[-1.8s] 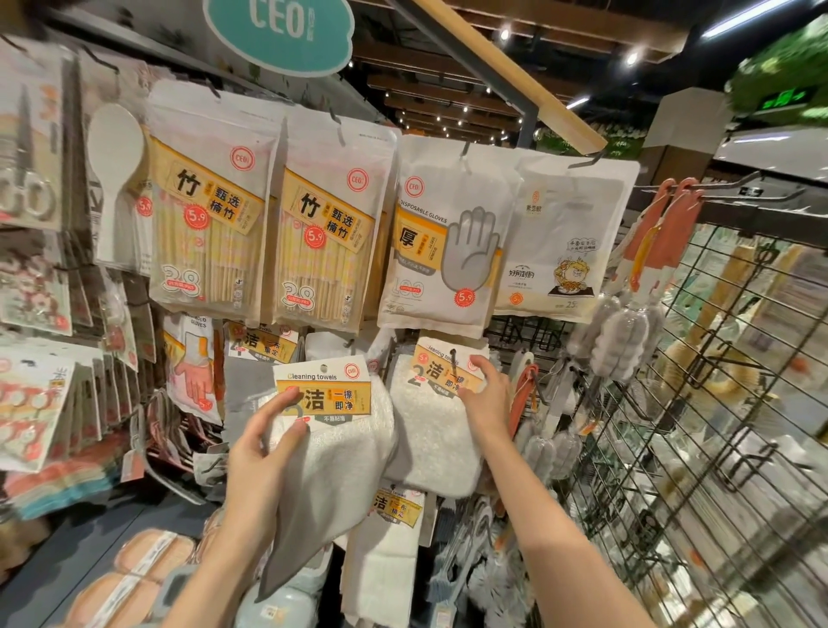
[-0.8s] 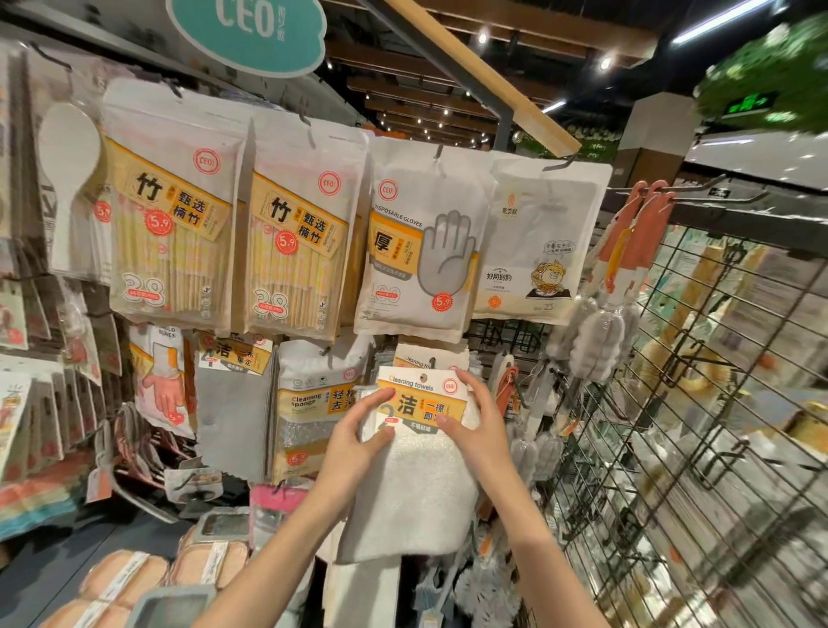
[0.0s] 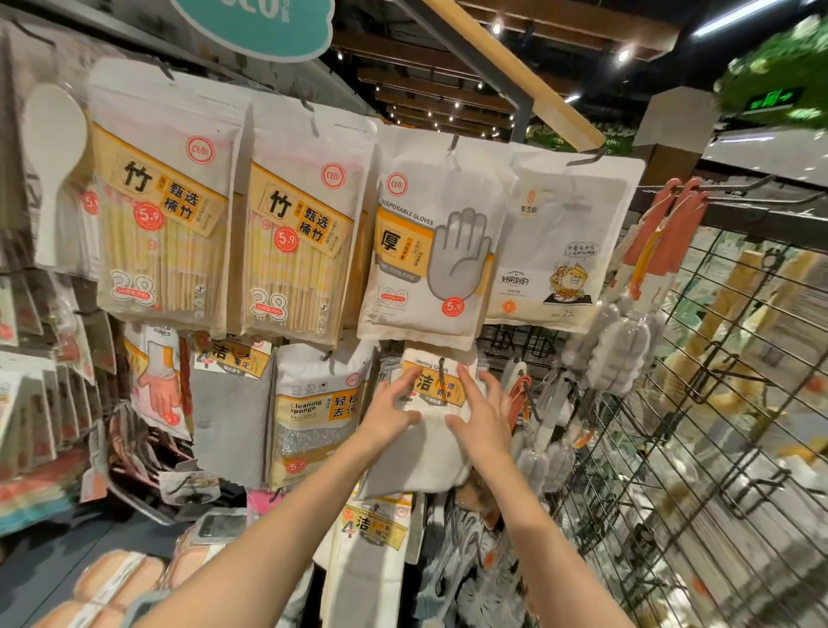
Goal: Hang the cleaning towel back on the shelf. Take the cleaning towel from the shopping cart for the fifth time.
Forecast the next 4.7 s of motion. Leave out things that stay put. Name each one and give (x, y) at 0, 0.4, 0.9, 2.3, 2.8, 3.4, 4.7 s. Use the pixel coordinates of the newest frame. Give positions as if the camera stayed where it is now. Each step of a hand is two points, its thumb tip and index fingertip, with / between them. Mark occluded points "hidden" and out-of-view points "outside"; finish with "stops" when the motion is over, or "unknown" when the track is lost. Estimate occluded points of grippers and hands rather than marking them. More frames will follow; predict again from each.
left hand: (417, 421)/(423, 368) (415, 423)/(421, 365) (390, 445)/(382, 403) unknown
right hand: (450, 413)/(461, 363) (450, 411)/(463, 360) (425, 437)/(439, 394) unknown

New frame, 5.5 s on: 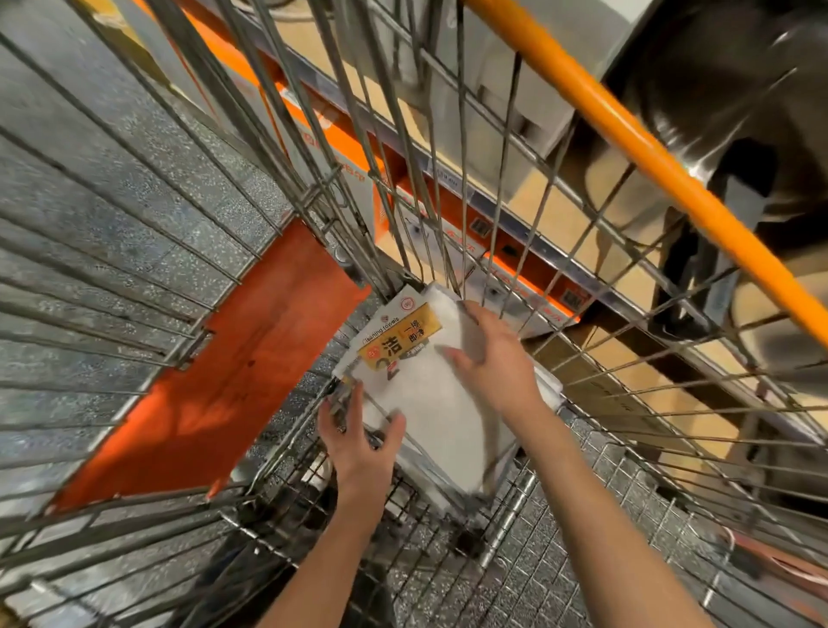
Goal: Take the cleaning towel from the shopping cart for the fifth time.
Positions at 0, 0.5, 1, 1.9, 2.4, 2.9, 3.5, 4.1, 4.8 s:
white cleaning towel pack: (433, 395) (418, 411) (418, 417) (411, 420) (413, 423) (413, 438) (413, 433) (417, 434) (409, 445)
left hand: (404, 416)/(364, 377) (398, 418)/(337, 387) (399, 427)/(330, 391) (391, 435)/(337, 386) (393, 435)/(334, 389) (398, 443)/(336, 394) (396, 439)/(335, 390) (404, 439)/(344, 391) (392, 449)/(333, 402)
right hand: (436, 347)/(462, 298) (411, 371)/(439, 326) (391, 376)/(416, 336) (387, 380)/(416, 340) (383, 390)/(407, 335) (386, 396)/(404, 340) (391, 389)/(408, 337) (396, 383)/(405, 340) (382, 399)/(400, 337)

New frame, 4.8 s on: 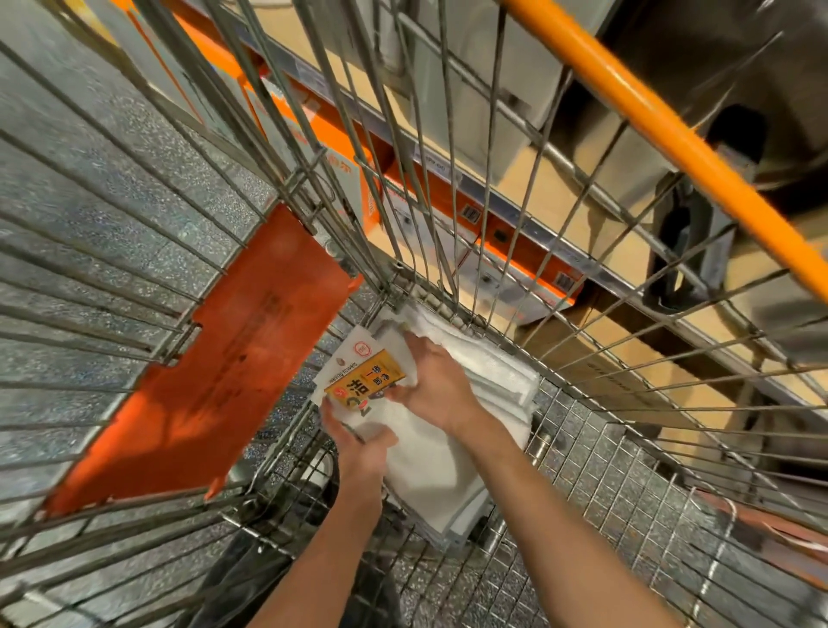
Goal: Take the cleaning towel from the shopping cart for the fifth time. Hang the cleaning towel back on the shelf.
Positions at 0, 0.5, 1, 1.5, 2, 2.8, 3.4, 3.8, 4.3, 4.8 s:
white cleaning towel pack: (409, 434) (426, 439) (640, 453) hidden hidden hidden hidden hidden hidden hidden
left hand: (392, 439)/(330, 394) (386, 416)/(328, 378) (547, 388)/(345, 236) unknown
right hand: (379, 389)/(395, 325) (417, 400)/(445, 343) (627, 392)/(672, 283) unknown

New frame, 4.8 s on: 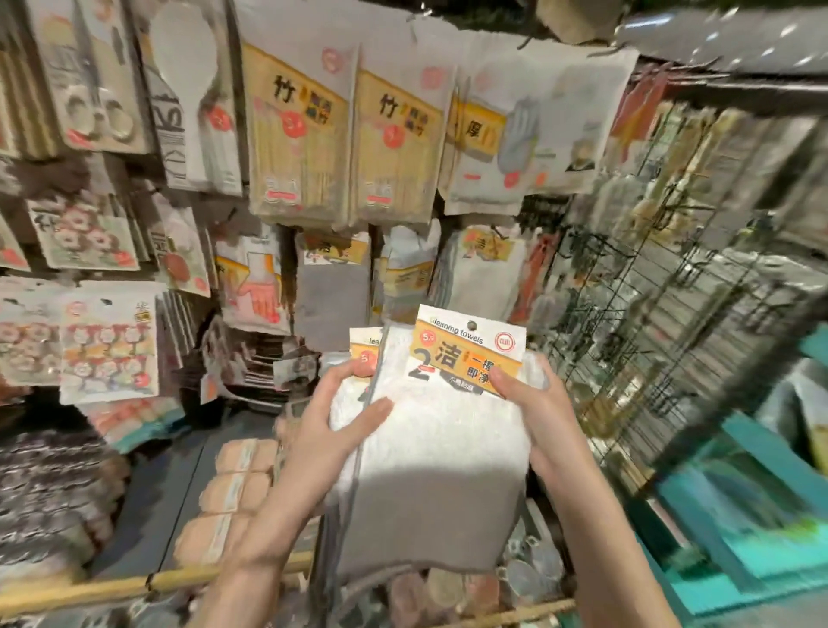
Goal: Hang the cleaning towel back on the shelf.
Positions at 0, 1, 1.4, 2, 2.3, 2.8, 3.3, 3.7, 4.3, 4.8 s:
white cleaning towel pack: (442, 447) (572, 327) (552, 291) (534, 277) (526, 262) (560, 240) (586, 209) stops
shiny grey-edged cleaning towel pack: (353, 414) (650, 288) (616, 259) (588, 254) (593, 246) (612, 244) (632, 254) (644, 252) (647, 256) (650, 256)
left hand: (400, 402)/(378, 374) (485, 324)/(485, 306) (465, 304)/(460, 287) (449, 301)/(442, 284) (451, 298)/(443, 280) (469, 295)/(461, 276) (491, 295)/(475, 257) (505, 292)/(479, 256) (497, 298)/(479, 273) (510, 286)/(485, 271)
right hand: (484, 374)/(494, 358) (547, 295)/(560, 272) (534, 264)/(542, 245) (517, 257)/(517, 245) (505, 253)/(507, 236) (513, 258)/(510, 245) (502, 271)/(504, 241) (519, 272)/(526, 255) (520, 275)/(529, 254) (531, 269)/(551, 259)

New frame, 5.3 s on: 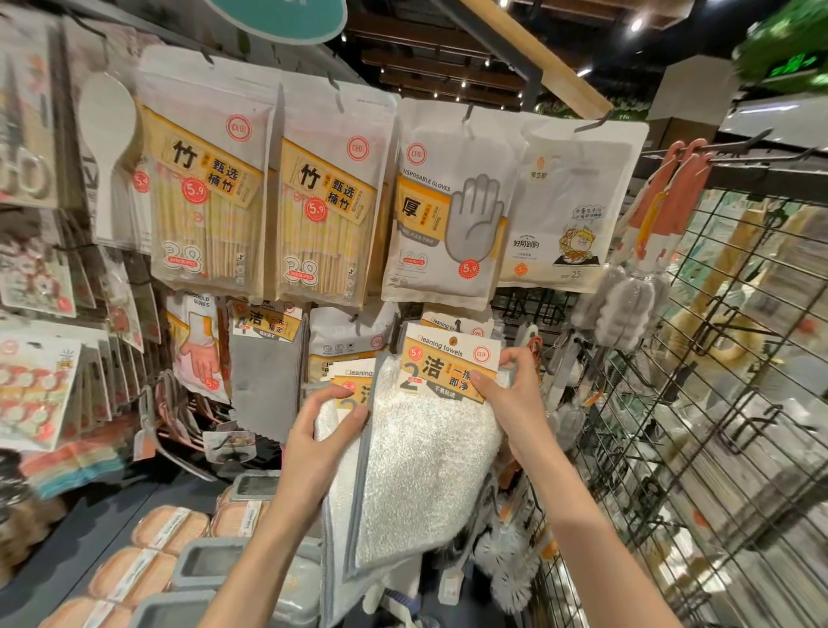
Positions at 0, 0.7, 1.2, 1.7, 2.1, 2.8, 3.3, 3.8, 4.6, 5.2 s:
shiny grey-edged cleaning towel pack: (427, 447) (431, 415) (443, 394) (450, 378) (464, 333) (464, 333) (464, 333) hidden hidden hidden
white cleaning towel pack: (339, 473) (348, 458) (351, 439) (357, 443) (381, 467) (412, 473) (428, 450) (443, 429) (452, 387) (457, 382)
white cleaning towel pack: hidden hidden hidden hidden hidden hidden (341, 467) (341, 460) (350, 443) (362, 447)
left hand: (368, 410)/(359, 394) (349, 411)/(339, 389) (332, 405)/(322, 383) (334, 405)/(324, 380) (357, 418)/(349, 392) (374, 406)/(350, 373) (358, 404)/(343, 380) (332, 410)/(324, 385) (317, 399)/(308, 371) (333, 396)/(302, 344)
right hand: (471, 372)/(493, 362) (474, 366)/(496, 341) (471, 350)/(473, 332) (470, 355)/(472, 338) (410, 373)/(417, 350) (428, 390)/(454, 362) (464, 379)/(493, 343) (479, 370)/(502, 340) (465, 359)/(468, 336) (453, 360)/(455, 342)

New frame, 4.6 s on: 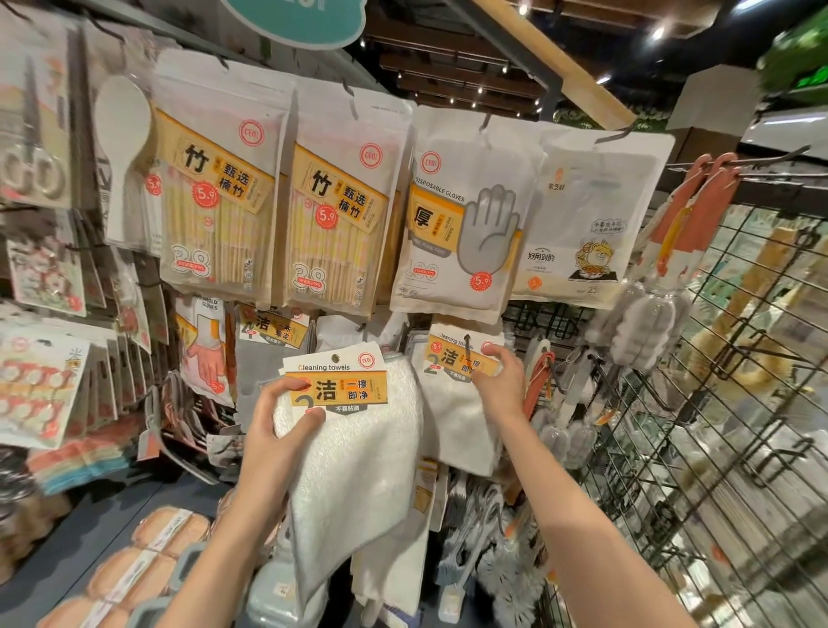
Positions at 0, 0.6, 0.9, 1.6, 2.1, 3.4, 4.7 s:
white cleaning towel pack: (459, 404) (465, 402) (473, 359) (473, 359) (473, 359) hidden hidden
white cleaning towel pack: (352, 460) (364, 465) (384, 476) (390, 490) (411, 472) (449, 406) (468, 354)
white cleaning towel packs: hidden hidden hidden hidden (333, 423) (348, 446) (397, 477)
left hand: (320, 412)/(311, 383) (336, 410)/(306, 355) (362, 423)/(336, 366) (372, 435)/(332, 379) (364, 411)/(354, 391) (320, 413)/(295, 365) (365, 415)/(341, 391)
right hand: (474, 373)/(478, 349) (461, 374)/(465, 356) (411, 379)/(420, 353) (418, 414)/(450, 397) (451, 392)/(478, 380) (481, 367)/(484, 352) (439, 414)/(463, 378)

